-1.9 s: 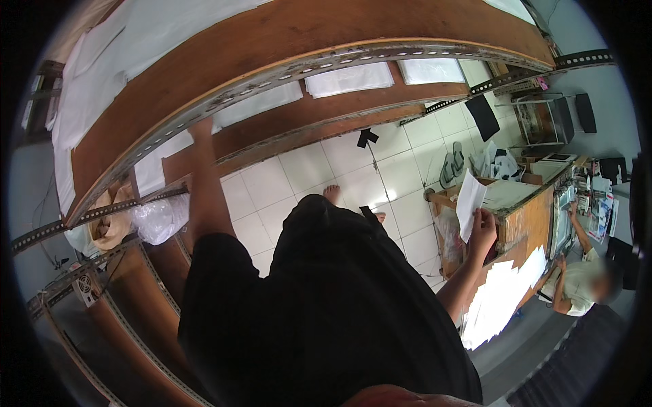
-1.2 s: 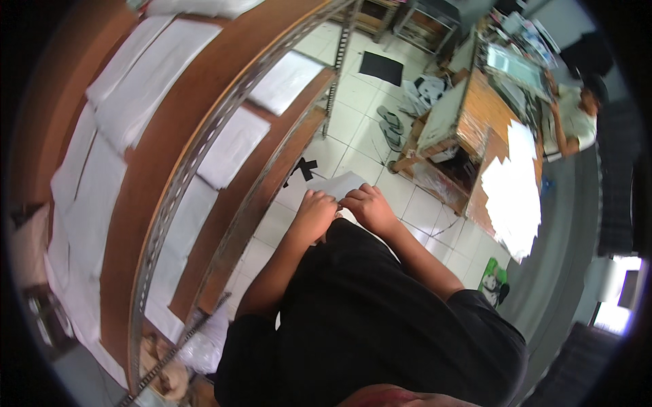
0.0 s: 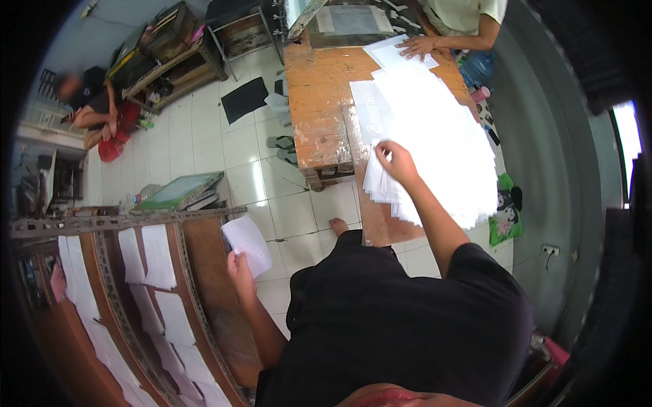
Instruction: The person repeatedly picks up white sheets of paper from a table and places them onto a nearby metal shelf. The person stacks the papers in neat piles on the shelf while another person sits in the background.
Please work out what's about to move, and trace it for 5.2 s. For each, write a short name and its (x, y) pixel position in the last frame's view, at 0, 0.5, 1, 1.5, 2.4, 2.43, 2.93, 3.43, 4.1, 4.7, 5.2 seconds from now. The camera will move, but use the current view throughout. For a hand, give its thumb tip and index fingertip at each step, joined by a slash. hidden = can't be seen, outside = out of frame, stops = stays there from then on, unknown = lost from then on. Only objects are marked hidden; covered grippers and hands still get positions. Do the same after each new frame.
white printed sheet: (248, 245) (276, 279) (296, 318) (306, 351) (265, 382) (261, 383) (173, 359) (176, 356) (164, 344) stops
white printed sheet: (370, 110) (381, 104) (313, 135) (252, 250) (286, 309) (289, 313) (331, 350) (317, 350) (312, 393) (344, 346) (287, 250)
left hand: (241, 254)/(241, 248) (256, 315)/(255, 309) (292, 360)/(289, 355) (308, 393)/(304, 391) outside outside (182, 393)/(183, 390) (183, 388)/(184, 388) (308, 391)/(300, 387) (340, 338)/(342, 330) (270, 256)/(272, 255)
right hand: (377, 152)/(380, 150) (373, 77)/(378, 74) (305, 103)/(302, 101) (262, 253)/(262, 247) (300, 311)/(301, 305) (302, 314)/(304, 308) (354, 353)/(363, 346) (342, 358)/(348, 352) (333, 373)/(329, 370) (354, 342)/(349, 339) (403, 278)/(406, 269)

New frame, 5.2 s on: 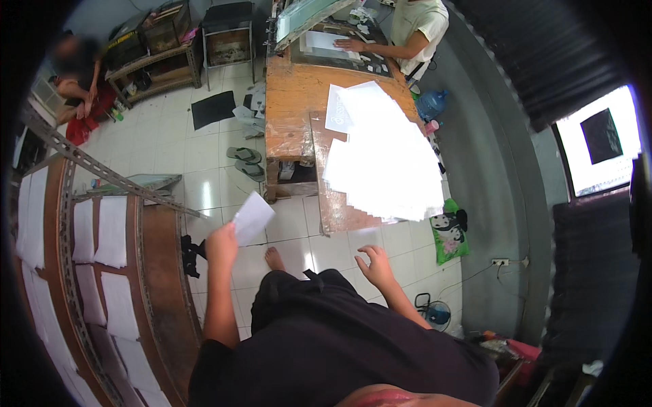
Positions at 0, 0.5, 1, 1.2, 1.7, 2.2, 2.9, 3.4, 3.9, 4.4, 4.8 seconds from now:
white printed sheet: (251, 218) (213, 187) (256, 266) (276, 301) (285, 373) (263, 406) outside hidden hidden hidden hidden
white printed sheet: (341, 109) (341, 109) (332, 114) (336, 126) (284, 238) (241, 279) (221, 305) (232, 313) (228, 321) (260, 310) (286, 216)
left hand: (232, 227)/(233, 228) (211, 200)/(208, 196) (260, 293)/(254, 291) (282, 322)/(276, 320) (298, 381)/(292, 378) outside outside outside outside (254, 297)/(250, 289) (276, 246)/(275, 239)
right hand: (359, 259)/(362, 250) (373, 147)/(373, 145) (343, 90)/(340, 90) (342, 114)/(344, 114) (259, 226)/(258, 217) (236, 258)/(236, 252) (222, 288)/(224, 284) (242, 296)/(245, 293) (250, 302)/(250, 295) (264, 295)/(263, 292) (292, 248)/(288, 240)

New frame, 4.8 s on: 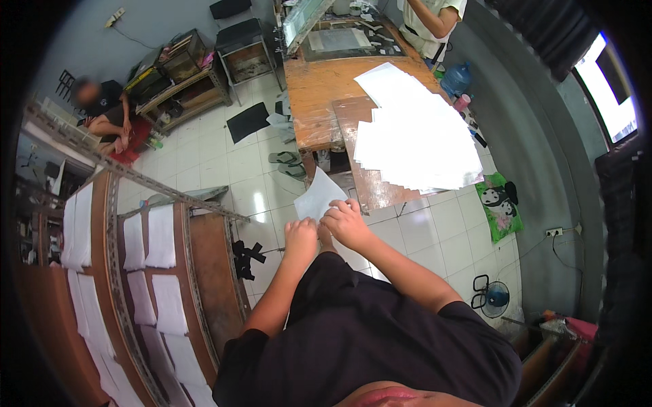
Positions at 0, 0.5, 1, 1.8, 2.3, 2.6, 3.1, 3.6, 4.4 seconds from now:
white printed sheet: (320, 197) (266, 177) (277, 194) (330, 315) (359, 398) outside outside outside outside
white printed sheet: hidden (361, 27) (361, 27) (350, 108) (286, 209) (294, 266) (289, 311) (295, 355) (341, 373)
left hand: (316, 230)/(314, 224) (287, 222)/(288, 224) (277, 223)/(278, 225) (339, 338)/(336, 339) (364, 386)/(359, 384) outside outside outside outside
right hand: (329, 228)/(325, 220) (384, 228)/(386, 204) (394, 149)/(397, 152) (354, 96)/(358, 96) (294, 216)/(295, 208) (279, 256)/(280, 248) (279, 297)/(282, 290) (306, 348)/(310, 341) (363, 371)/(367, 367)

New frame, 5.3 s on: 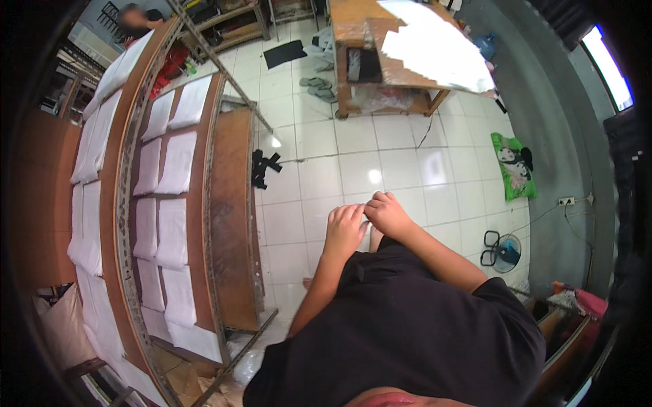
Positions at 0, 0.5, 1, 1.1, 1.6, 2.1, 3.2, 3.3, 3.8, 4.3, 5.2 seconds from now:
white printed sheet: (365, 219) (382, 122) (353, 70) (354, 65) (333, 78) (335, 128) (260, 329) (253, 336) hidden hidden hidden
white printed sheet: hidden outside outside outside (383, 23) (372, 28) (291, 169) (288, 176) (268, 200) (283, 220) (278, 126)
left hand: (366, 222)/(364, 207) (377, 130)/(378, 123) (357, 81)/(353, 82) (352, 73)/(352, 73) (334, 89)/(334, 90) (351, 150)/(342, 150) (261, 342)/(260, 341) (250, 351)/(248, 350) (187, 342)/(181, 348) (180, 334)/(175, 338) (297, 158)/(294, 152)
right hand: (371, 217)/(369, 213) (394, 128)/(390, 124) (368, 77)/(364, 73) (365, 66)/(363, 62) (377, 15)/(374, 13) (367, 18)/(366, 18) (286, 161)/(287, 158) (286, 166)/(287, 164) (277, 180)/(281, 175) (306, 193)/(314, 188) (310, 151)/(302, 147)

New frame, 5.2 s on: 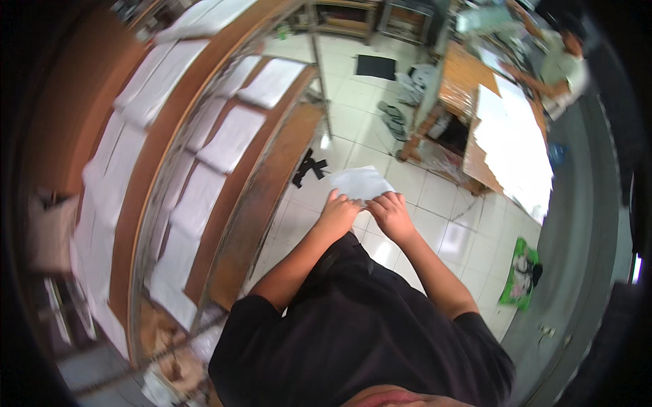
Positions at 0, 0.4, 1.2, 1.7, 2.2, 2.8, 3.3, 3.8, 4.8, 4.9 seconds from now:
white printed sheet: (361, 184) (394, 132) (389, 46) outside (189, 18) (185, 22) outside hidden hidden hidden
white printed sheet: (497, 48) (497, 48) (482, 114) (481, 107) (423, 47) (402, 37) (414, 50) (449, 75) (231, 14) (227, 12)
white printed sheet: hidden (493, 51) (493, 51) (493, 51) (493, 51) (493, 51) (493, 51) (493, 51) (475, 94) (471, 91)
left hand: (357, 211)/(357, 202) (383, 147)/(386, 144) (365, 71)/(362, 72) outside/(241, 3) (155, 33)/(154, 38) (147, 47)/(144, 55) (403, 41)/(400, 34) (423, 75)/(420, 76) (182, 13)/(183, 19) (179, 15)/(180, 21)
right hand: (373, 214)/(368, 205) (399, 146)/(397, 140) (492, 103)/(492, 98) (487, 83)/(487, 83) (438, 34)/(439, 33) (416, 32)/(415, 30) (424, 67)/(421, 66) (463, 82)/(465, 75) (479, 72)/(482, 72) (476, 69)/(479, 69)

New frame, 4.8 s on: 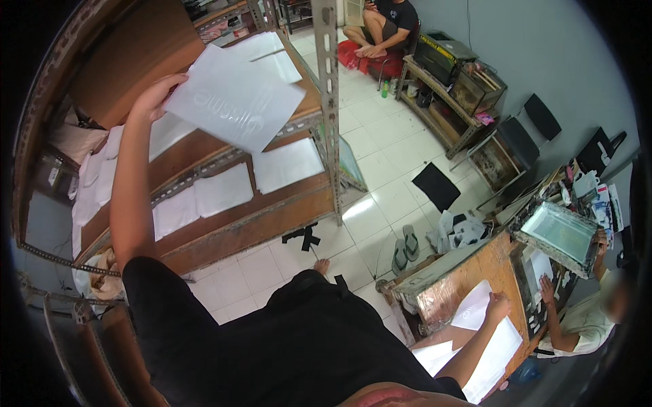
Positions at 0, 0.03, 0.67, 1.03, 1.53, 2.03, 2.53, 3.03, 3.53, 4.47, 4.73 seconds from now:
white printed sheet: (234, 100) (237, 91) (231, 46) (231, 46) (241, 46) (246, 51) stops
white printed sheet: (473, 306) (471, 301) (422, 221) (416, 217) (403, 230) (397, 234) (360, 222) (418, 304) (394, 301) (166, 175) (162, 87)
white printed sheet: (541, 268) (541, 268) (541, 268) (541, 268) (541, 268) (541, 268) (541, 268) (541, 268) (541, 268) (442, 265) (427, 237)
left hand: (188, 77)/(192, 82) (190, 74)/(193, 79) (211, 85)/(210, 92) (219, 66)/(213, 63) (263, 56)/(267, 43) (231, 49)/(235, 43) (330, 217)/(332, 226) (386, 280)/(384, 288) (351, 285)/(349, 288) (128, 148)/(132, 147) (124, 100)/(127, 102)
right hand: (493, 295)/(496, 297) (491, 292)/(494, 294) (444, 242)/(449, 244) (437, 241)/(441, 244) (431, 254)/(435, 258) (422, 255)/(426, 257) (368, 251)/(369, 250) (391, 304)/(393, 302) (480, 326)/(483, 324) (462, 260)/(466, 260) (434, 248)/(438, 249)

